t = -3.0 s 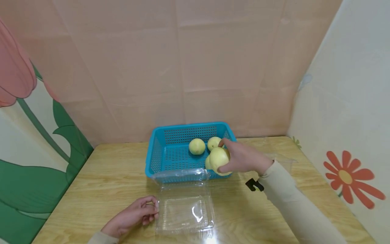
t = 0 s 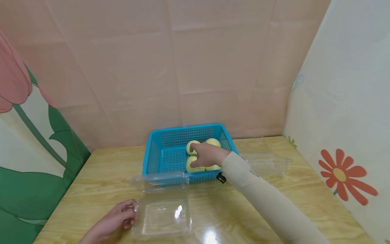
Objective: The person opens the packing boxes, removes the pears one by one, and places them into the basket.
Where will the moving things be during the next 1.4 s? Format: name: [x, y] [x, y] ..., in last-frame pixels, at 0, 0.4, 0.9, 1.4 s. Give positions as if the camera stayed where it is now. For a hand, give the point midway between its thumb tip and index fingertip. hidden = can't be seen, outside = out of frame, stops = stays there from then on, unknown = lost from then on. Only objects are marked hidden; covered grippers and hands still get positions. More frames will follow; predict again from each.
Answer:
clear plastic clamshell box: [162, 205] [145, 207] [120, 206] [118, 190]
left hand: [143, 214] [126, 213] [102, 212] [102, 198]
right hand: [197, 160] [205, 176] [203, 197] [205, 217]

